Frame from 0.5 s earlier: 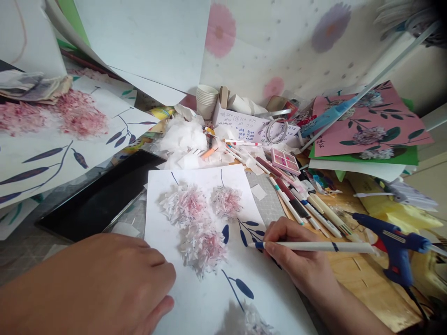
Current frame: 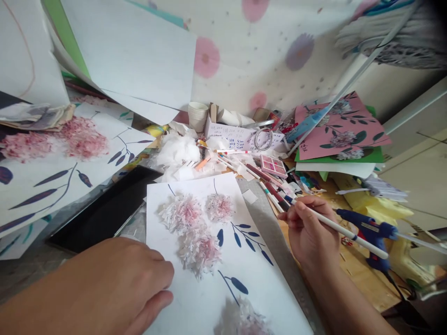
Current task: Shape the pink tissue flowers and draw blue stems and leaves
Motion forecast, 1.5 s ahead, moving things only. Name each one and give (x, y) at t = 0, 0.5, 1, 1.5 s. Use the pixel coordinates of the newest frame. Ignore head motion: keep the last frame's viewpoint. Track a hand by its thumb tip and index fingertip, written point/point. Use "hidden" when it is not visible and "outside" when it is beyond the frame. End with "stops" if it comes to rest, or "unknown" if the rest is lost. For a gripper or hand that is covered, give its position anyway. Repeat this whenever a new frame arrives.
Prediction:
white marker with blue tip: (337, 227) (312, 258) (309, 259) (324, 287)
right hand: (296, 201)/(302, 205) (268, 242)/(273, 247) (265, 246)/(275, 251) (285, 272)/(276, 256)

